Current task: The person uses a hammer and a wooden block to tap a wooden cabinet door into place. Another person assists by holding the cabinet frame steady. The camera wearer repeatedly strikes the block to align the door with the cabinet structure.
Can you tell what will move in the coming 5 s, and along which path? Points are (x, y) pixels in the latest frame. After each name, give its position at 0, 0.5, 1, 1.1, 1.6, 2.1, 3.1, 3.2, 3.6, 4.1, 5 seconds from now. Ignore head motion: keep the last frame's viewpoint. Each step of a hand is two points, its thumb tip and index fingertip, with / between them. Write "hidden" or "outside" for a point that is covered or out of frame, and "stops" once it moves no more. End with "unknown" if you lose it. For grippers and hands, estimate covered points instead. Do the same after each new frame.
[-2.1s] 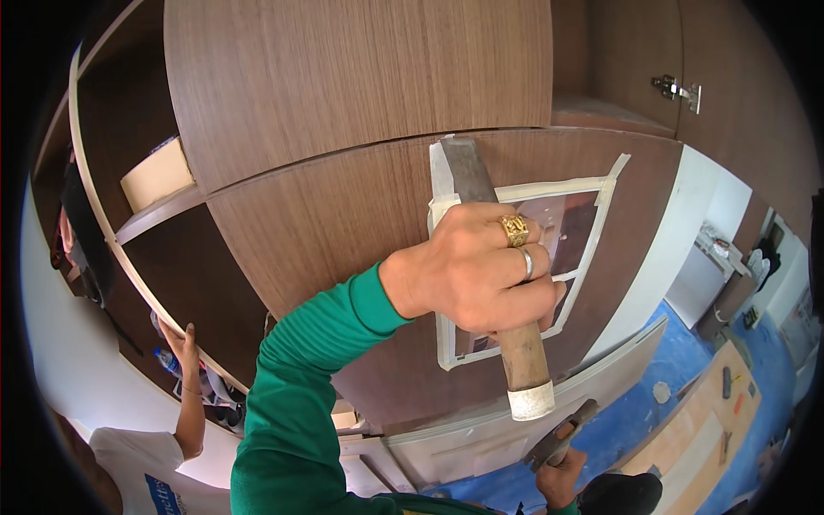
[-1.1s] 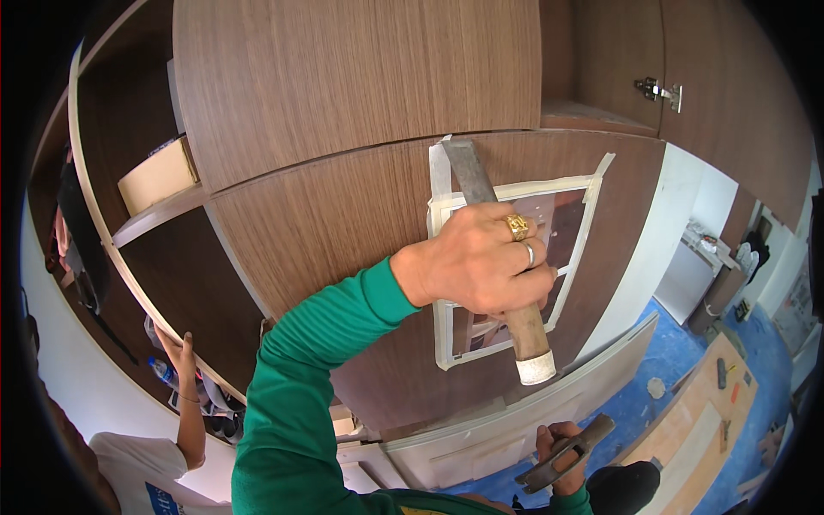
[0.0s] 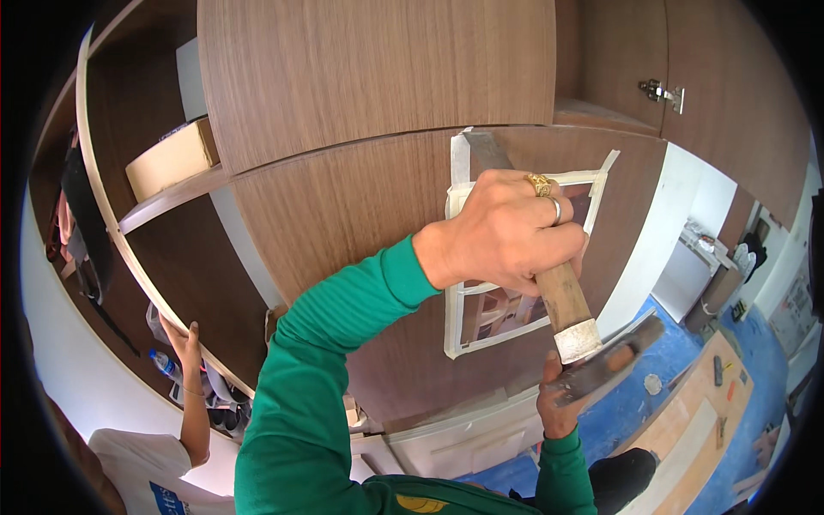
wooden-handled chisel: (529, 237) (527, 231) (453, 231) (518, 242) (495, 255) (483, 251) (491, 243) (491, 244) (492, 247) (495, 245) (488, 237)
claw hammer: (596, 370) (609, 444) (595, 407) (596, 409) (586, 412) (579, 415) (580, 434) (578, 434) (584, 441) (587, 438) (588, 390)
left hand: (569, 241)/(553, 239) (571, 234)/(553, 233) (556, 242)/(535, 234) (569, 273)/(551, 270) (542, 285)/(512, 268) (537, 270)/(507, 263) (526, 284)/(511, 262) (527, 284)/(512, 263) (527, 285)/(509, 260) (543, 269)/(509, 257) (532, 237)/(517, 244)
right hand: (551, 360)/(556, 366) (563, 365)/(564, 369) (560, 392)/(563, 400) (557, 400)/(561, 409) (546, 406)/(554, 411) (539, 407)/(543, 415) (540, 406)/(546, 408) (539, 406)/(545, 407) (540, 404)/(546, 407) (537, 379)/(544, 379) (556, 401)/(563, 402)

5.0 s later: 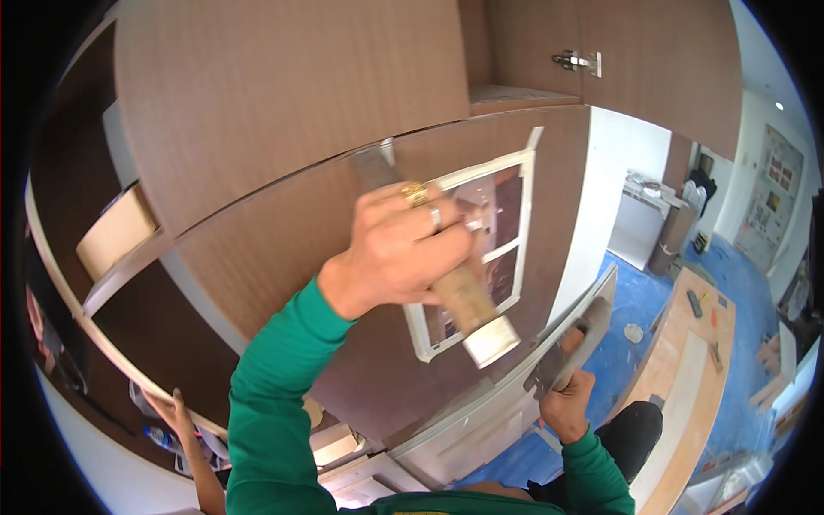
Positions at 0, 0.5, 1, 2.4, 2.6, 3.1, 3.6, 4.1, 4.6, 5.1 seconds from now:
wooden-handled chisel: (425, 242) (419, 247) (420, 249) (481, 219) (489, 219) (460, 223) (438, 231) (338, 255) (442, 268) (401, 269)
claw hammer: (566, 358) (555, 387) (544, 403) (577, 397) (580, 399) (551, 407) (561, 386) (558, 383) (556, 374) (548, 376)
left hand: (468, 231)/(454, 242) (457, 246)/(428, 249) (453, 237)/(432, 242) (503, 248)/(489, 237) (506, 247)/(494, 237) (494, 253)/(487, 246) (477, 271)/(476, 259) (470, 240)/(437, 253) (491, 282)/(460, 282) (456, 263)/(421, 286)
right hand: (539, 376)/(546, 375) (553, 403)/(554, 395) (544, 412)/(546, 412) (564, 420)/(572, 420) (568, 426)/(576, 424) (533, 419)/(535, 428) (512, 363)/(519, 369) (525, 379)/(532, 391) (532, 393)/(534, 402) (526, 397)/(528, 403)

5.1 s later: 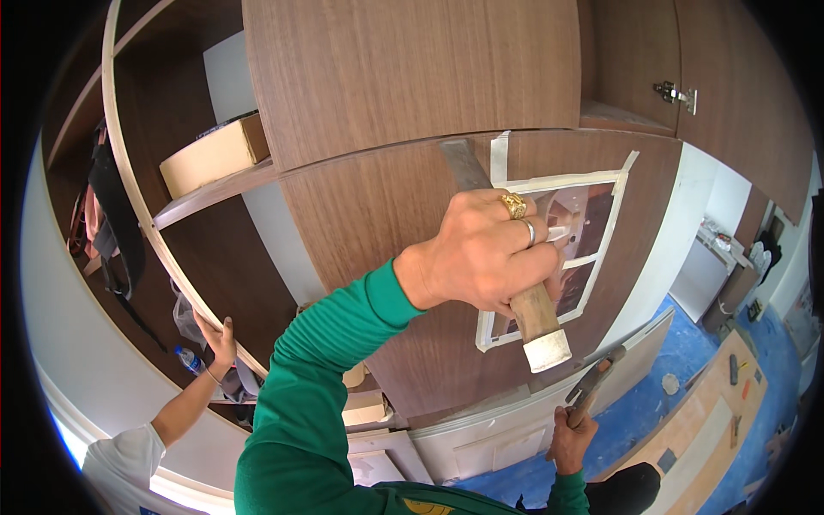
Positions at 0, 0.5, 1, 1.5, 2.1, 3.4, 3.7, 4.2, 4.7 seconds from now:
wooden-handled chisel: (505, 247) (494, 250) (493, 250) (508, 247) (490, 253) (546, 234) (584, 224) (600, 223) (583, 241)
claw hammer: (587, 395) (580, 397) (581, 396) (595, 426) (597, 418) (618, 408) (635, 406) (634, 410) (624, 421)
left hand: (553, 254)/(521, 266) (539, 258)/(508, 268) (533, 287)/(510, 272) (541, 285)/(528, 265) (522, 299)/(511, 275) (567, 290)/(555, 267) (594, 282)/(586, 257) (617, 288)/(606, 264) (592, 298)/(575, 279)
right hand: (561, 410)/(561, 417) (554, 410)/(554, 417) (549, 406)/(551, 417) (553, 391)/(556, 397) (550, 389)/(554, 395) (562, 386)/(565, 394) (592, 386)/(594, 397) (597, 386)/(598, 400) (586, 390)/(586, 403)

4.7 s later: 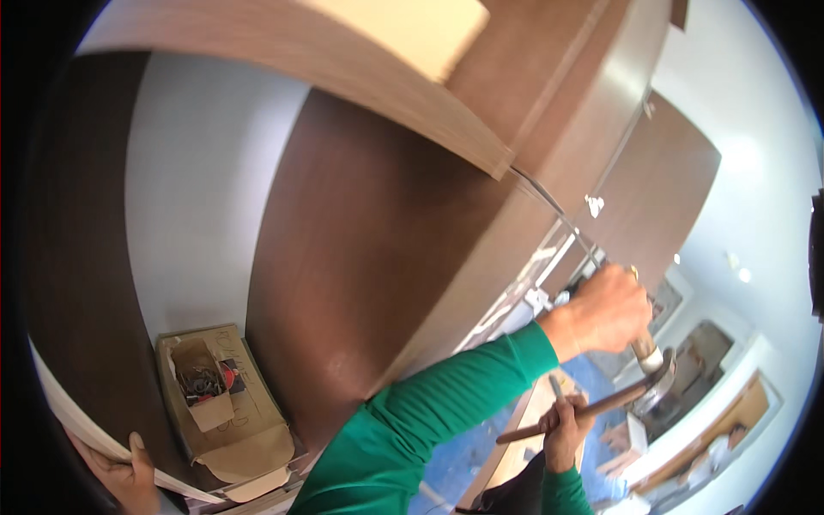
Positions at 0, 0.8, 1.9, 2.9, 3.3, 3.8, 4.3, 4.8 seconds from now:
wooden-handled chisel: (621, 306) (592, 301) (591, 298) (587, 337) (582, 323) (573, 317) (574, 311) (578, 309)
claw hammer: (601, 406) (562, 409) (553, 395) (523, 424) (510, 421) (521, 422) (547, 412) (572, 444)
left hand: (621, 336)/(622, 326) (606, 322)/(611, 317) (598, 316)/(605, 310) (604, 342)/(602, 351) (592, 330)/(592, 343) (588, 339)/(592, 334) (583, 337)/(592, 323) (586, 334)/(596, 322)
right hand: (562, 399)/(563, 408) (524, 400)/(524, 404) (528, 393)/(527, 397) (489, 437)/(491, 444) (480, 441)/(487, 450) (491, 432)/(493, 437) (510, 410)/(509, 406) (528, 404)/(528, 398)

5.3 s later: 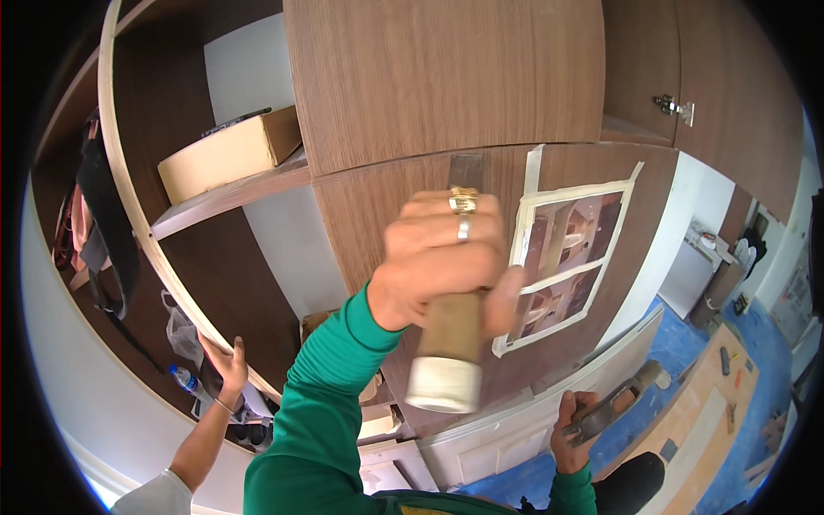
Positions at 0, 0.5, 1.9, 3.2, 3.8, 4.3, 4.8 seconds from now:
wooden-handled chisel: (457, 273) (492, 290) (482, 277) (495, 274) (511, 262) (511, 270) (511, 270)
claw hammer: (603, 409) (589, 412) (581, 427) (567, 418) (498, 438) (490, 430) (497, 427)
left hand: (557, 286)/(529, 277) (543, 298)/(505, 316) (546, 303)/(509, 304) (545, 289)/(527, 276) (488, 240)/(493, 228) (431, 396)/(419, 375) (227, 320)/(185, 305)
right hand: (566, 397)/(571, 400) (553, 409)/(557, 416) (536, 409)/(544, 414) (535, 396)/(547, 389) (494, 457)/(497, 457) stops

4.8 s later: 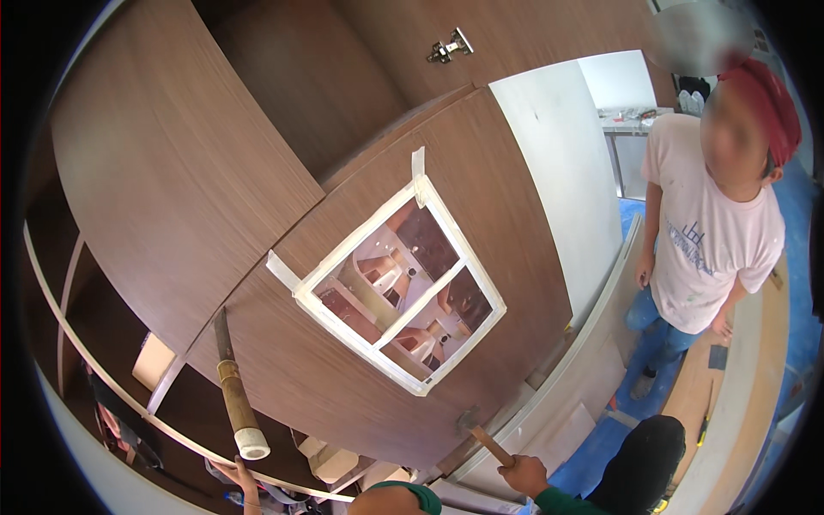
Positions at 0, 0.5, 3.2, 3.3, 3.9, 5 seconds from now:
claw hammer: (489, 443) (509, 434) (497, 445) stops
left hand: (230, 445)/(201, 445) (479, 76)/(403, 38) (431, 131)/(392, 113) (432, 123)/(395, 111) (538, 405)/(532, 384) (192, 362)/(179, 348)
right hand: (498, 470)/(508, 467) (512, 462)/(522, 457) (496, 473)/(510, 472) stops

